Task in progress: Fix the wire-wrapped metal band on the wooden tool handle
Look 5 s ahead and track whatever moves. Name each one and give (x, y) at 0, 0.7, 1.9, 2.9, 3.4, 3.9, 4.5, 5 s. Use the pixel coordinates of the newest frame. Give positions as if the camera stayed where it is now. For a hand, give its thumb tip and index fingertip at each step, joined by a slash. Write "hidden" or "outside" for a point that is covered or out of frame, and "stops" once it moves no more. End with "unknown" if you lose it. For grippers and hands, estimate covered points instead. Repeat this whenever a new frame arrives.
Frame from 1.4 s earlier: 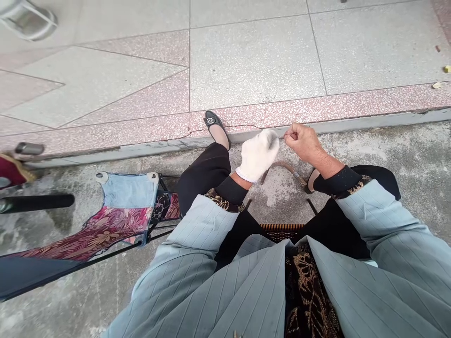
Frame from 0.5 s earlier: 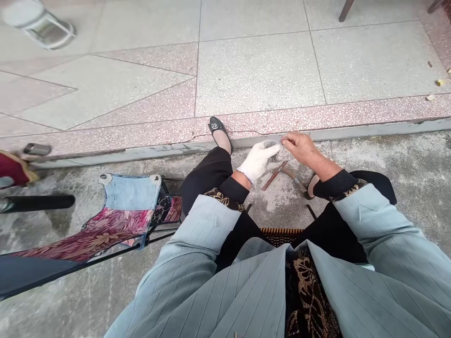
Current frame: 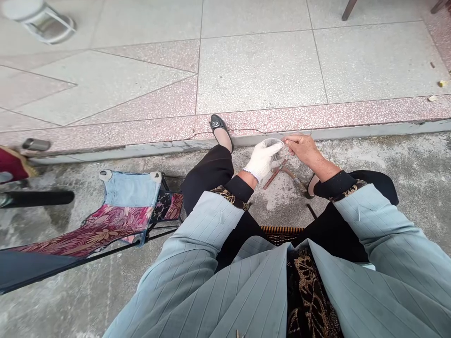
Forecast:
thin metal wire: (283, 142) (284, 147) (284, 155) (286, 155) (285, 156) (285, 153) (288, 157) (288, 158)
left hand: (286, 145)/(281, 145) (285, 153)/(285, 151) (283, 160)/(285, 157) (286, 158)/(282, 158) (281, 157)/(282, 157) (275, 153)/(282, 147) (286, 159)/(287, 156) (286, 158)/(286, 158)
right hand: (285, 142)/(279, 142) (280, 144)/(284, 148) (280, 160)/(274, 150) (284, 158)/(281, 156) (282, 161)/(287, 161) (283, 158)/(288, 159) (285, 161)/(293, 160) (286, 162)/(294, 160)

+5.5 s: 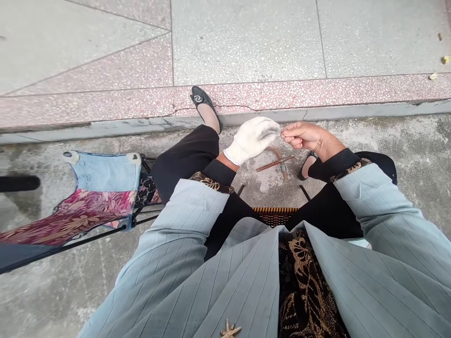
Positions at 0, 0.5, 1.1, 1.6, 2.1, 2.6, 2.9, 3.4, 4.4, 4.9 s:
curved sickle with wooden handle: (272, 149) (272, 150) (270, 148) (273, 147) (273, 149) (274, 150) (275, 153) (273, 156) (271, 158) (272, 148)
thin metal wire: (280, 133) (279, 134) (277, 125) (278, 126) (280, 124) (280, 134) (281, 140) (280, 149) (278, 150) (279, 133)
left hand: (273, 134)/(278, 130) (274, 137)/(275, 136) (275, 124)/(276, 122) (285, 127)/(280, 131) (282, 133)/(277, 138) (282, 143)/(278, 147) (281, 150)/(275, 151) (280, 156)/(277, 157) (279, 157)/(274, 157) (272, 136)/(277, 132)
right hand: (278, 136)/(287, 136) (275, 138)/(284, 137) (275, 127)/(280, 131) (276, 126)/(276, 127) (280, 123)/(277, 121) (283, 139)/(278, 139) (284, 143)/(284, 145) (283, 152)/(286, 151) (282, 155)/(285, 149) (274, 134)/(284, 135)

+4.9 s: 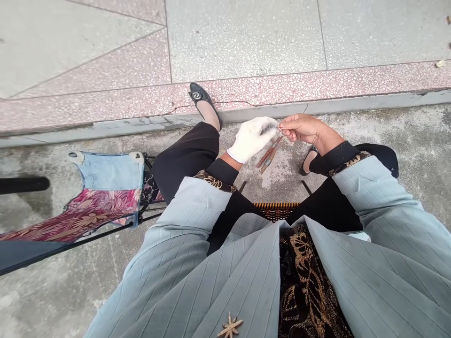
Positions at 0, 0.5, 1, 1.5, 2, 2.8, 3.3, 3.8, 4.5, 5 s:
left hand: (272, 131)/(276, 127) (268, 128)/(271, 124) (270, 126)/(272, 127) (273, 128)/(272, 129) (274, 127)/(272, 128) (274, 129)/(273, 130) (275, 131)/(275, 135) (276, 135)/(278, 138) (277, 137)/(278, 139) (276, 140)/(276, 141)
right hand: (273, 129)/(284, 130) (272, 123)/(278, 127) (274, 127)/(275, 124) (274, 123)/(278, 126) (271, 121)/(275, 124) (272, 125)/(275, 125) (271, 124)/(276, 124) (272, 130)/(273, 128) (275, 129)/(269, 127) (278, 132)/(278, 134)

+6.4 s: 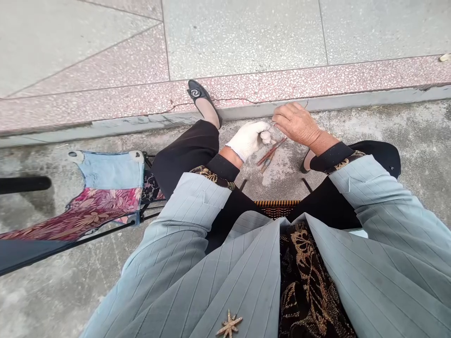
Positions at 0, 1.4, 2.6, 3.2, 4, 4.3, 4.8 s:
curved sickle with wooden handle: (267, 139) (272, 140) (269, 137) (271, 139) (270, 138) (270, 138) (273, 147)
thin metal wire: (273, 123) (277, 126) (276, 120) (276, 122) (275, 121) (275, 123) (280, 131)
left hand: (272, 127)/(268, 131) (274, 129)/(275, 131) (272, 124)/(273, 128) (273, 128)/(274, 130) (273, 127)/(273, 130) (274, 128)/(273, 133) (276, 132)/(277, 133)
right hand: (275, 124)/(269, 123) (274, 126)/(280, 130) (277, 119)/(279, 120) (279, 122)/(277, 126) (278, 123)/(276, 122) (276, 124)/(276, 129) (276, 128)/(284, 132)

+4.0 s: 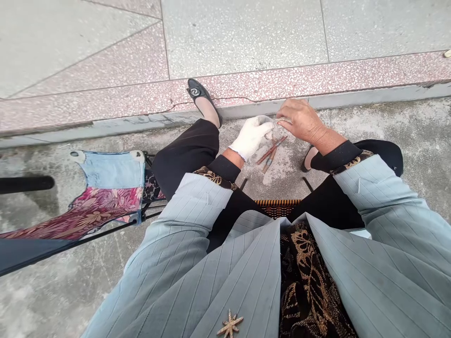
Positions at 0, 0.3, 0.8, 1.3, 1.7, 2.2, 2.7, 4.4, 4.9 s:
curved sickle with wooden handle: (270, 137) (271, 137) (273, 146) (272, 140) (273, 144) (273, 143) (272, 141) (272, 139) (275, 140)
thin metal wire: (276, 120) (275, 122) (281, 130) (276, 122) (279, 127) (278, 128) (278, 128) (277, 121) (283, 121)
right hand: (279, 122)/(276, 121) (276, 123)/(276, 128) (276, 127)/(284, 130) (278, 121)/(277, 125) (275, 127)/(281, 130) (280, 129)/(280, 131) (279, 129)/(280, 131) (278, 121)/(276, 125) (286, 124)/(286, 130)

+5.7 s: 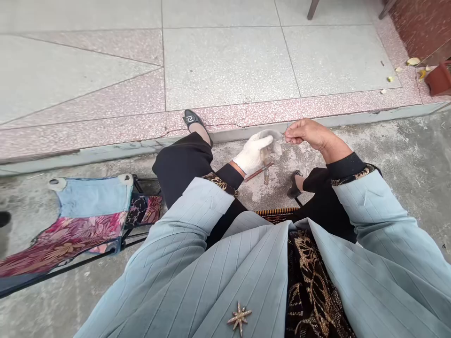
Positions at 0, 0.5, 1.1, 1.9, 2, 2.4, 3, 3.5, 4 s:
curved sickle with wooden handle: (276, 147) (267, 153) (265, 154) (261, 153) (261, 154) stops
thin metal wire: (283, 134) (283, 133) (274, 137) (270, 138) (270, 138) (270, 139) stops
left hand: (276, 135)/(279, 137) (273, 139)/(277, 135) (271, 144)/(274, 144) (266, 142)/(266, 142) (265, 142)/(266, 142) (264, 142)/(267, 142) (270, 142)/(270, 142) stops
right hand: (278, 137)/(285, 141) (288, 134)/(292, 136) (274, 133)/(274, 137) (268, 135)/(270, 137) (266, 133)/(270, 137) (267, 137)/(273, 138) (271, 143)/(273, 145) (273, 142)/(274, 147) (274, 141)/(272, 146)

